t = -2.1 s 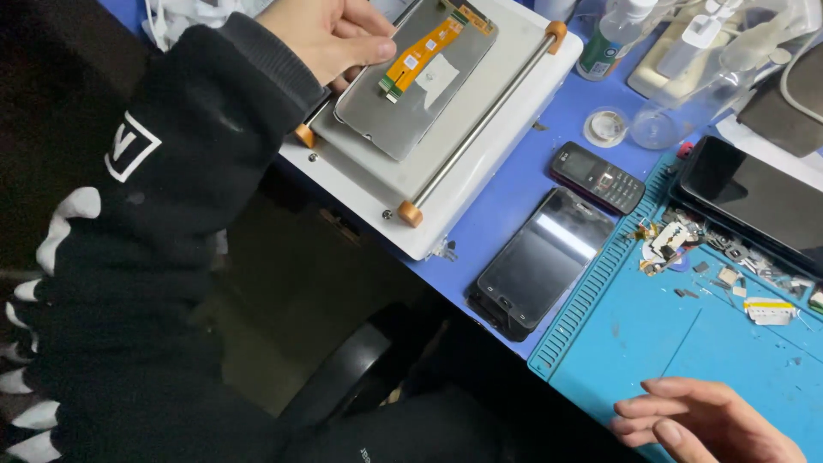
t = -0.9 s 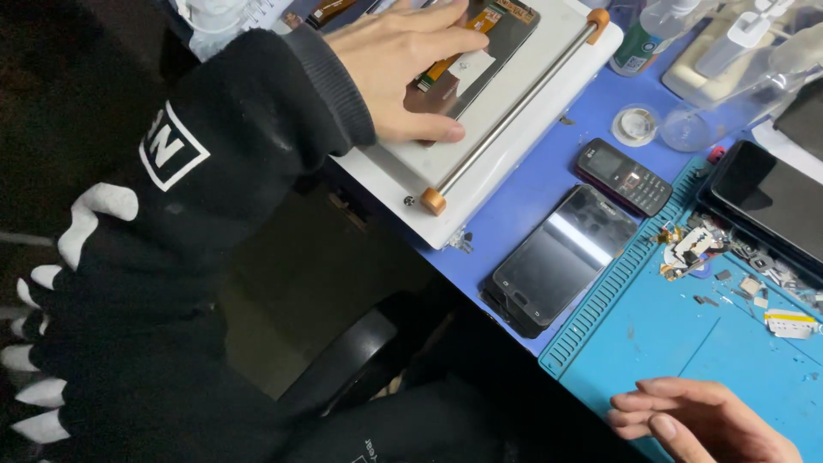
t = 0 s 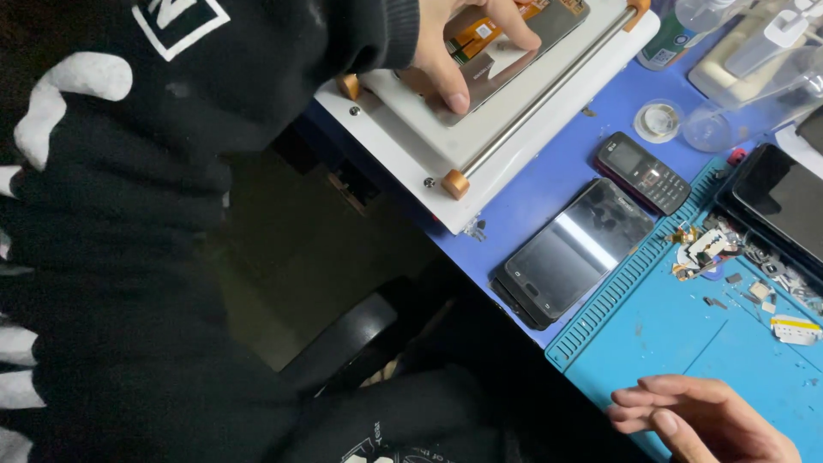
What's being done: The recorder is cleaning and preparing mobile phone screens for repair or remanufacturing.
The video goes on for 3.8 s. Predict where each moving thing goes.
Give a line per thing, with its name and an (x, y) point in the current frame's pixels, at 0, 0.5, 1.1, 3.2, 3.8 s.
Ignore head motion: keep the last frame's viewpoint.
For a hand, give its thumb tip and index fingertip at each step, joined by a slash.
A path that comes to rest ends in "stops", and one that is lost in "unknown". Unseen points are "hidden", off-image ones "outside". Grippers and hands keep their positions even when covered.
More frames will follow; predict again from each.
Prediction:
left hand: (465, 102)/(524, 42) (495, 94)/(522, 45) (528, 51)/(508, 24) (487, 20)/outside (511, 31)/outside
right hand: (663, 409)/(651, 381) (655, 407)/(645, 381) (651, 407)/(641, 379) (452, 288)/(438, 234) (598, 379)/(611, 348)

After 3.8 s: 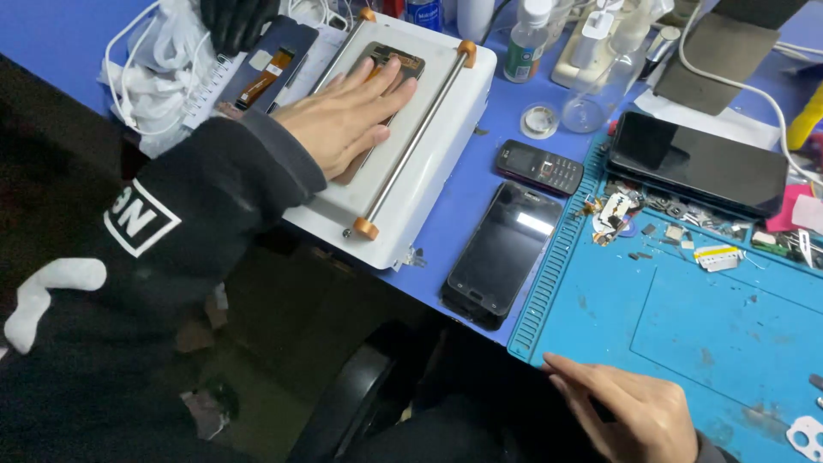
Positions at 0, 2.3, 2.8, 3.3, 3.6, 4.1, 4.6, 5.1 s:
right hand: (559, 382)/(556, 351) (575, 372)/(565, 351) (574, 378)/(566, 357) (581, 383)/(569, 359) stops

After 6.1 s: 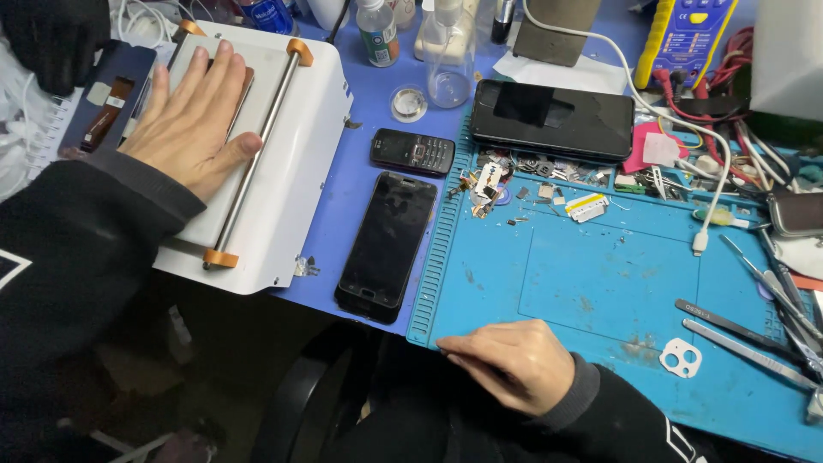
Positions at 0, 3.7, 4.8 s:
left hand: (252, 145)/(234, 64) (293, 420)/(311, 409) (190, 368)/(183, 342)

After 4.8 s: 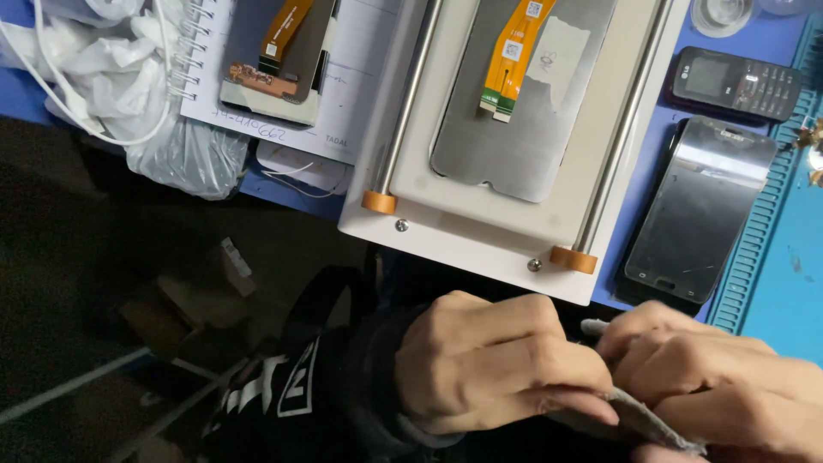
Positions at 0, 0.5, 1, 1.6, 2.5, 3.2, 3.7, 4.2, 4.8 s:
grey cleaning cloth: (637, 412) (652, 366) (642, 135) (602, 131) (560, 157) (590, 122) (582, 142) (563, 120) (563, 140)
left hand: (611, 414)/(599, 380) (617, 432)/(619, 400) (531, 184)/(483, 120) (502, 169)/(471, 119) (535, 218)/(451, 62) (534, 226)/(436, 42) (533, 235)/(467, 60) (543, 263)/(496, 32) (540, 243)/(482, 25)
right hand: (630, 436)/(657, 415) (781, 412)/(787, 406) (632, 184)/(588, 136) (587, 182)/(563, 151) (593, 220)/(546, 182) (577, 193)/(548, 151) (592, 199)/(559, 153) (577, 188)/(515, 124) (586, 189)/(531, 120)

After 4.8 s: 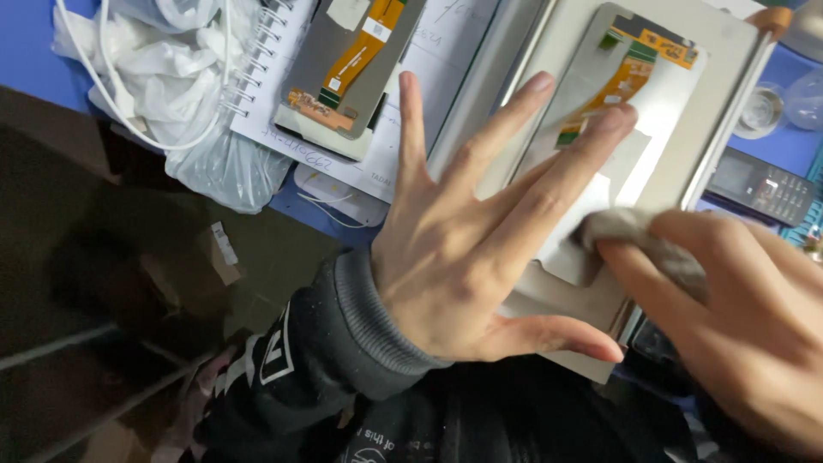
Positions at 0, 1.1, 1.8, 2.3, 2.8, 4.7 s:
grey cleaning cloth: (637, 239) (630, 233) (569, 204) (560, 221) (685, 277) (746, 70)
left hand: (617, 363)/(601, 127) (601, 427)/(627, 141) (553, 387)/(522, 105) (562, 381)/(526, 109) (568, 246)/(571, 157) (564, 244)/(568, 186)
right hand: (647, 291)/(610, 214) (638, 310)/(570, 223) (614, 263)/(561, 196) (597, 286)/(541, 239) (702, 301)/(663, 276) (732, 102)/(721, 98)

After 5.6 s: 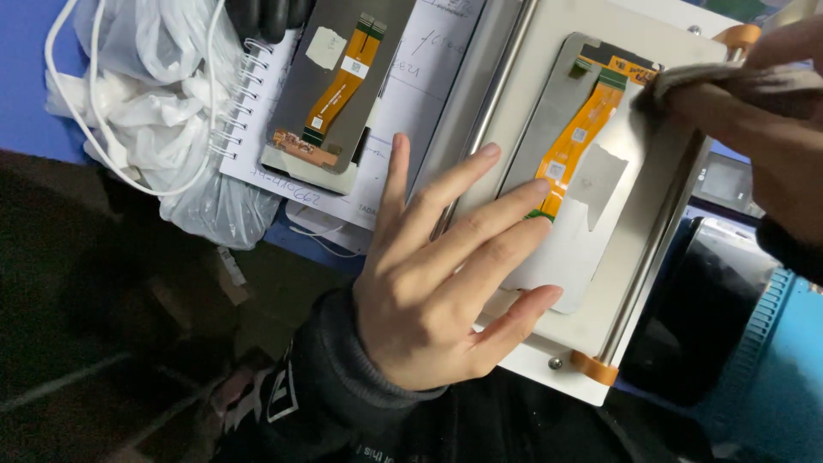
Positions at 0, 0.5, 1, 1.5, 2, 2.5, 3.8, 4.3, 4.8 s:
grey cleaning cloth: (723, 84) (714, 93) (703, 87) (700, 75) (762, 70) (753, 76) (757, 77) (731, 51) (671, 23)
left hand: (545, 290)/(536, 232) (543, 287)/(535, 234) (546, 290)/(533, 231) (555, 279)/(552, 222) (580, 273)/(583, 221) (576, 273)/(578, 221) (564, 277)/(561, 219) stops
right hand: (747, 128)/(737, 92) (704, 120)/(685, 109) (687, 113)/(667, 93) (705, 109)/(686, 82) (747, 102)/(725, 75) (747, 111)/(723, 77) (722, 108)/(737, 75) (706, 72)/(724, 46) (644, 89)/(637, 27)

